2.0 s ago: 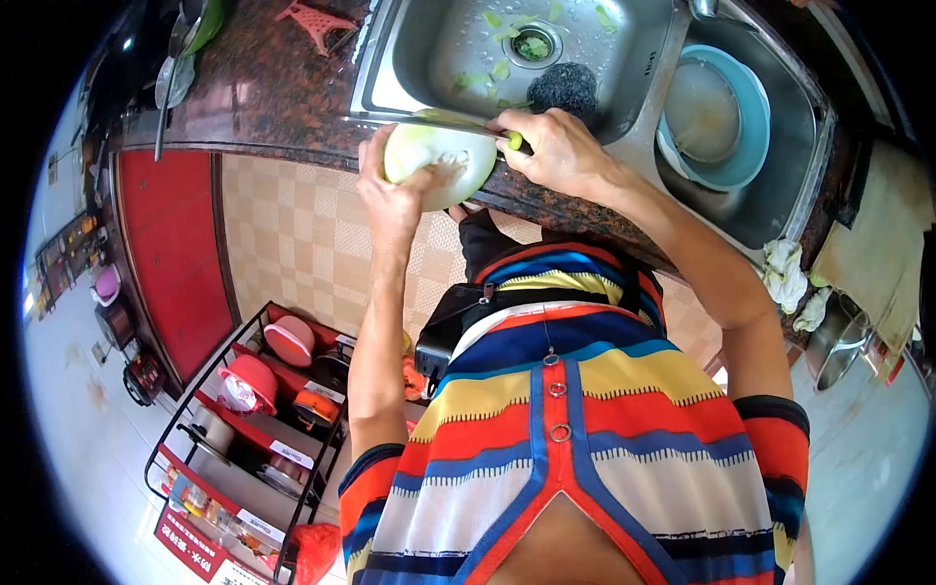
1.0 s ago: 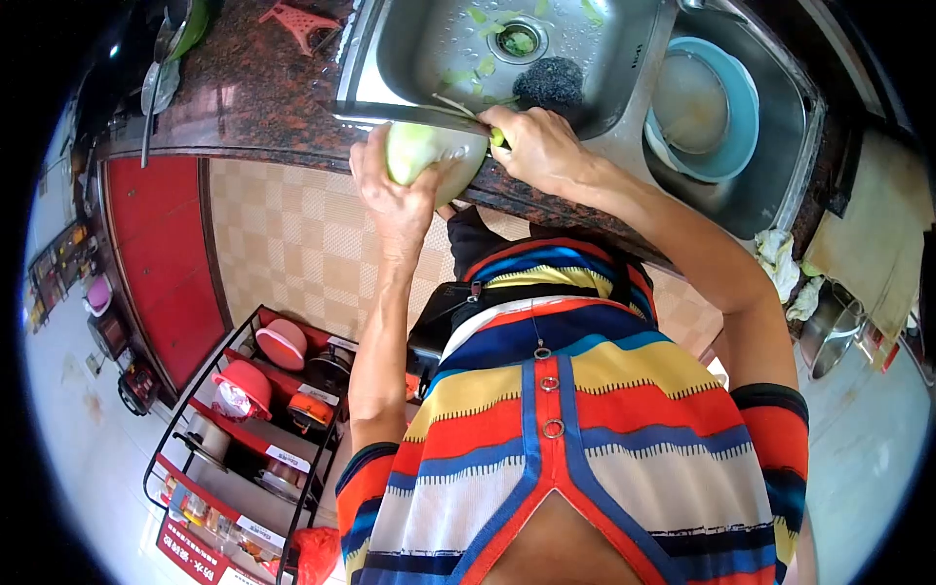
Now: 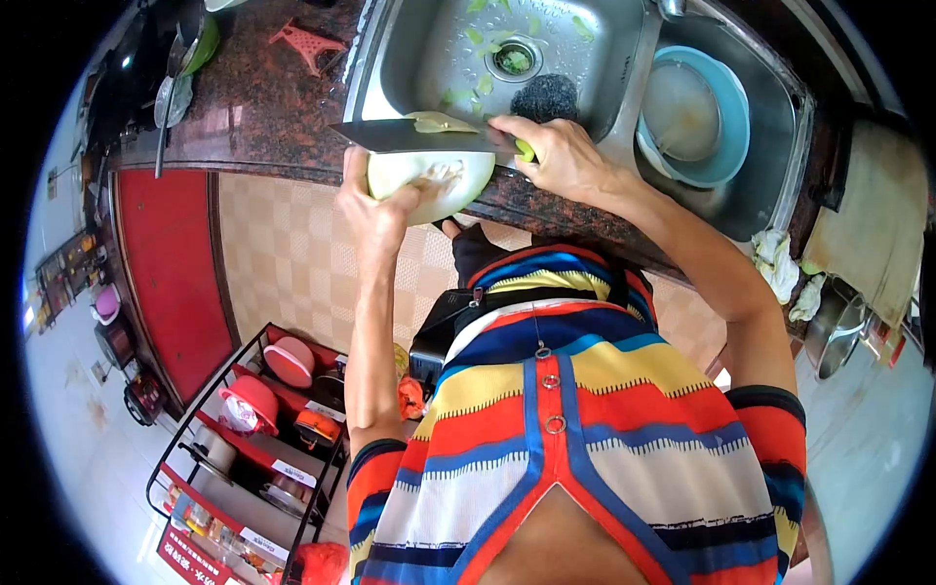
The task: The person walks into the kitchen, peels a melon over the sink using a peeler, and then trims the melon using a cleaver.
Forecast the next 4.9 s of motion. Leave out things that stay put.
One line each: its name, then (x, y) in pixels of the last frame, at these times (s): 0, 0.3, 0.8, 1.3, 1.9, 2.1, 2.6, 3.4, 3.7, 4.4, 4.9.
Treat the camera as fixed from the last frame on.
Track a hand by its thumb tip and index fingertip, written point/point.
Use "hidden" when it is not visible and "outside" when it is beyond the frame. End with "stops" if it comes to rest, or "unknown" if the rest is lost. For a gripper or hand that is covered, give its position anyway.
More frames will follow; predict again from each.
pale green melon piece: (431, 178) (449, 161) (493, 128) (512, 114) (487, 133) (508, 142) (500, 163) (500, 161) (483, 132) (446, 145) (433, 180)
cleaver with green handle: (427, 136) (451, 116) (493, 82) (538, 44) (452, 141) (576, 100) (466, 119) (466, 112) (471, 81) (558, 43) (445, 146)
left hand: (402, 191)/(394, 147) (424, 173)/(415, 116) (473, 134)/(453, 79) (475, 149)/(468, 71) (468, 162)/(437, 105) (481, 170)/(452, 93) (474, 157)/(449, 96) (477, 155)/(461, 115) (473, 142)/(442, 93) (415, 183)/(386, 121) (430, 199)/(392, 160)
right hand: (518, 161)/(496, 121) (539, 151)/(520, 110) (572, 134)/(561, 98) (592, 123)/(590, 100) (591, 162)/(565, 110) (612, 131)/(600, 91) (597, 149)/(575, 99) (601, 152)/(578, 101) (570, 121)/(554, 89) (583, 112)/(597, 108) (513, 190)/(517, 157)

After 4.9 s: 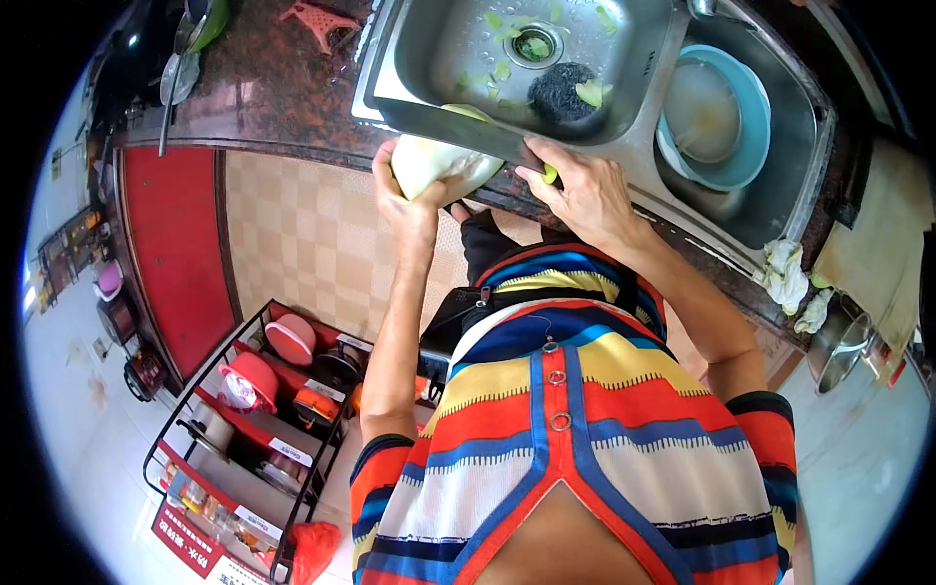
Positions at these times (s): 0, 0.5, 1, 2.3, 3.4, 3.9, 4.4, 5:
pale green melon piece: (443, 164) (475, 135) (470, 141) (477, 136) (478, 133) (471, 174) stops
cleaver with green handle: (458, 130) (444, 166) (453, 181) (459, 176) (465, 161) (452, 146) (450, 136) (449, 134)
left hand: (439, 184)/(401, 142) (478, 188)/(463, 160) (480, 185)/(457, 167) (483, 178)/(466, 159) (487, 195)/(463, 156) (478, 183)/(445, 144) stops
right hand: (527, 179)/(533, 145) (531, 203)/(519, 155) (544, 218)/(527, 165) (553, 215)/(530, 155) (547, 175)/(534, 142) (548, 172)/(535, 142) (538, 156)/(535, 147) (533, 154)/(535, 142)

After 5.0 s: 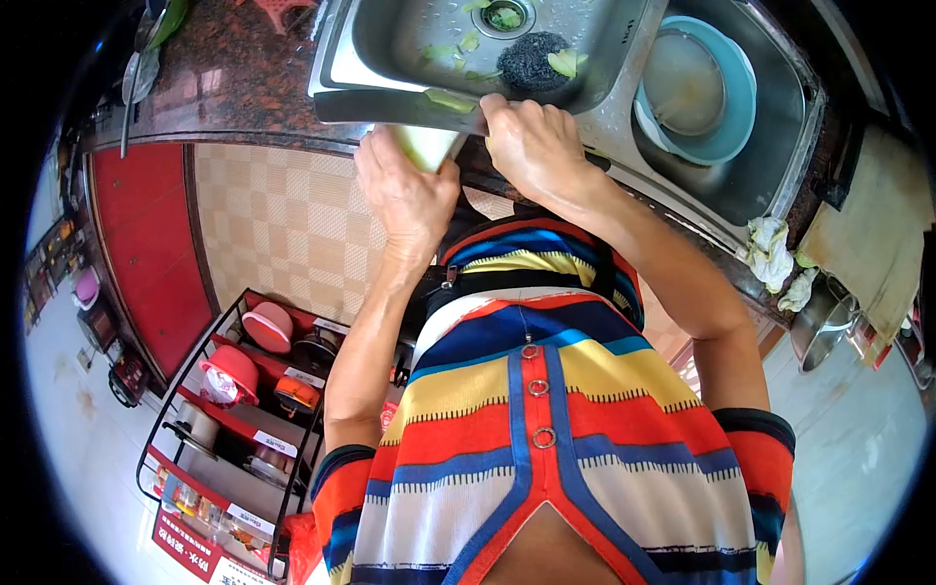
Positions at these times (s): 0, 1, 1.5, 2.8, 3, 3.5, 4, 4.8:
pale green melon piece: (430, 143) (431, 138) (430, 136) (452, 145) (443, 148) (450, 149) (449, 113) (435, 156)
cleaver with green handle: (405, 110) (413, 102) (440, 91) (428, 120) (434, 117) (415, 117) (423, 147) (417, 125)
left hand: (436, 160)/(394, 120) (435, 157)/(394, 117) (436, 170)/(393, 127) (457, 158)/(415, 119) (456, 163)/(416, 121) (449, 168)/(408, 124) (444, 185)/(412, 132) (439, 173)/(399, 124)
right hand: (498, 127)/(499, 114) (505, 132)/(507, 125) (532, 131)/(530, 120) (532, 144)/(538, 138) (535, 140)/(541, 135) (514, 137)/(520, 123) (533, 161)/(537, 149) (519, 135)/(517, 123)

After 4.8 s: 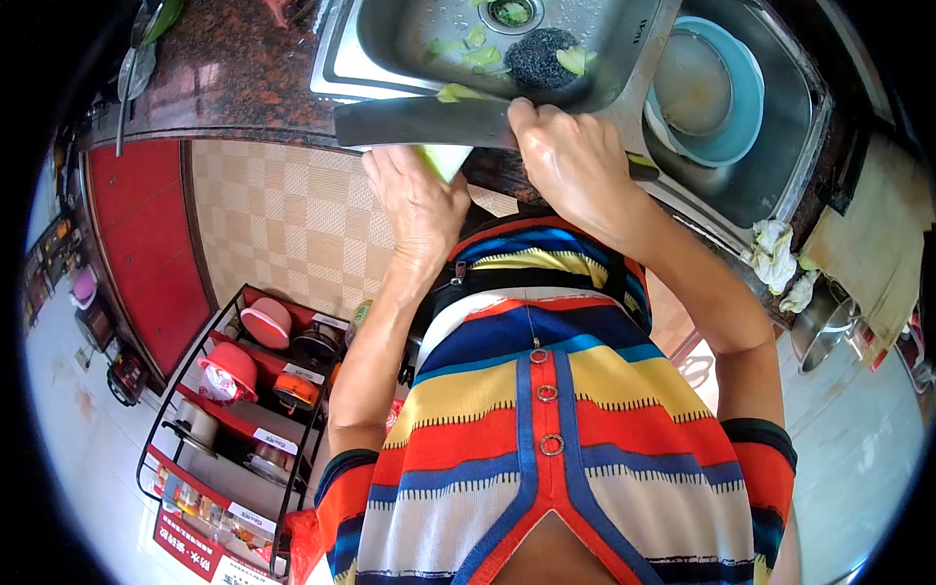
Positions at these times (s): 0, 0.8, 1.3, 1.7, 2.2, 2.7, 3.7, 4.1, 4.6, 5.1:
pale green melon piece: (446, 155) (433, 155) (437, 145) (445, 158) (464, 155) (469, 134) (465, 100) (466, 157) (466, 154) (477, 105)
cleaver with green handle: (429, 123) (448, 119) (428, 100) (424, 130) (458, 124) (465, 100) (449, 140) (471, 128) (465, 125) (458, 139)
left hand: (449, 173)/(409, 122) (441, 181)/(402, 140) (442, 174)/(399, 135) (461, 161)/(425, 130) (471, 157)/(433, 106) (469, 164)/(435, 111) (480, 167)/(454, 135) (476, 158)/(430, 121) (471, 165)/(430, 121) (479, 165)/(446, 123)
right hand: (535, 136)/(533, 124) (546, 153)/(548, 140) (527, 126)/(523, 117) (522, 159)/(521, 139) (564, 157)/(561, 131) (563, 140)/(565, 131) (549, 162)/(551, 126) (563, 160)/(568, 140) (570, 158)/(570, 148) (565, 172)/(568, 146)

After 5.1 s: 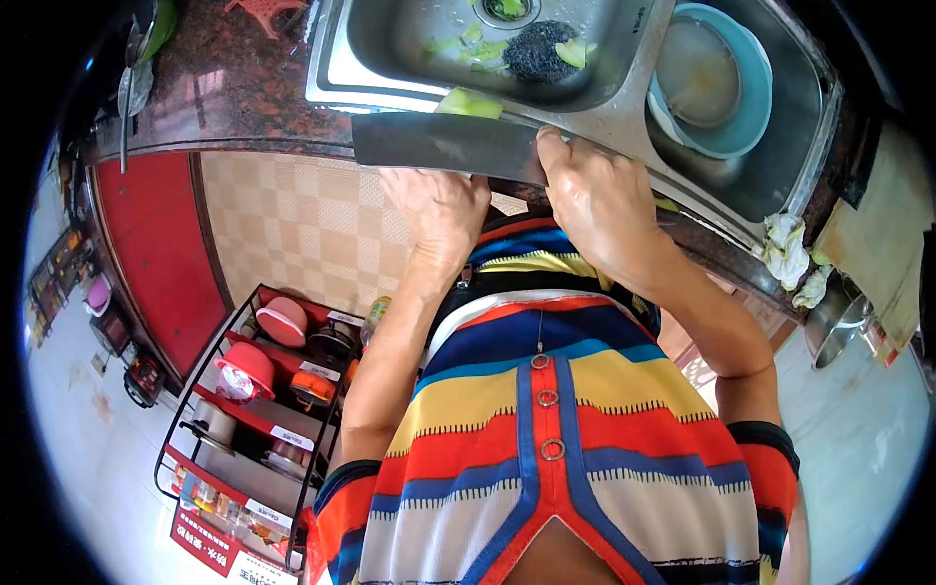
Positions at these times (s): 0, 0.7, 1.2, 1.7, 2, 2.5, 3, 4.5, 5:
pale green melon piece: (468, 107) (462, 152) (462, 154) (459, 151) (462, 158) (460, 150) (458, 147) (467, 125) (432, 112)
cleaver with green handle: (448, 145) (467, 121) (478, 134) (485, 124) (479, 137) (487, 125) (479, 117) (477, 102) (441, 91)
left hand: (475, 168)/(438, 128) (472, 162)/(426, 129) (472, 164)/(428, 130) (473, 164)/(424, 125) (476, 165)/(425, 124) (472, 164)/(423, 122) (472, 157)/(425, 122) (481, 125)/(440, 92) (445, 115)/(405, 100)
right hand: (559, 174)/(561, 146) (565, 153)/(568, 138) (585, 173)/(584, 160) (585, 172)/(586, 163) (583, 180)/(584, 169) (578, 181)/(578, 152) (573, 161)/(573, 153) (574, 149)/(573, 137) (532, 140)/(533, 129)

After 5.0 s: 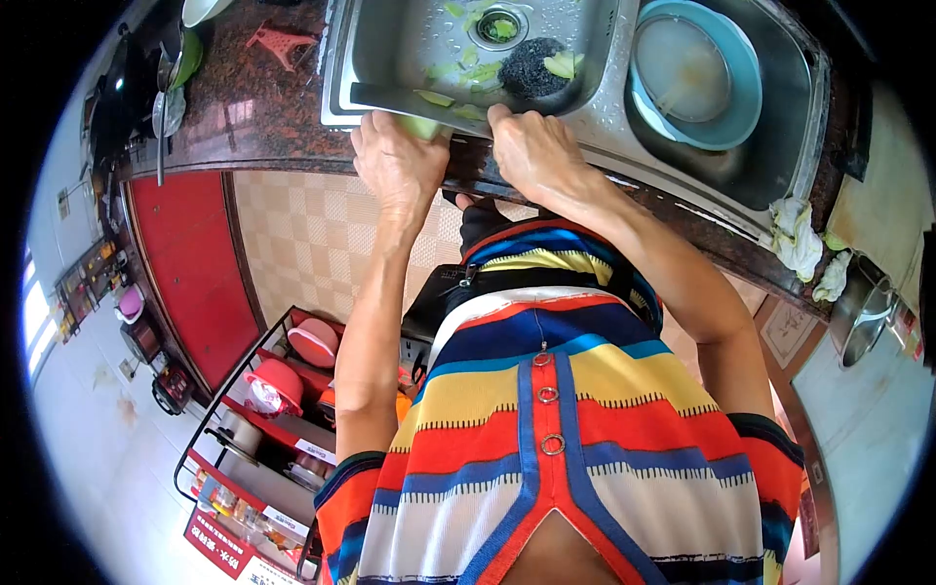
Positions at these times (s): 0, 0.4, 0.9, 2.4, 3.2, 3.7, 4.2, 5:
pale green melon piece: (420, 126) (421, 117) (414, 126) (415, 129) (420, 155) (423, 144) (419, 141) (437, 150)
cleaver with green handle: (424, 107) (419, 71) (400, 102) (447, 84) (420, 128) (433, 116) (412, 108) (429, 126)
left hand: (432, 128)/(395, 117) (423, 132)/(393, 111) (422, 134)/(388, 120) (428, 149)/(388, 123) (448, 145)/(410, 121) (442, 148)/(399, 122) (438, 150)/(399, 122) (456, 153)/(417, 123)
right hand: (507, 141)/(509, 132) (479, 118)/(490, 112) (489, 113)/(488, 108) (522, 123)/(521, 107) (512, 144)/(512, 127) (523, 149)/(521, 132) (506, 122)/(505, 116) (519, 172)/(511, 132)

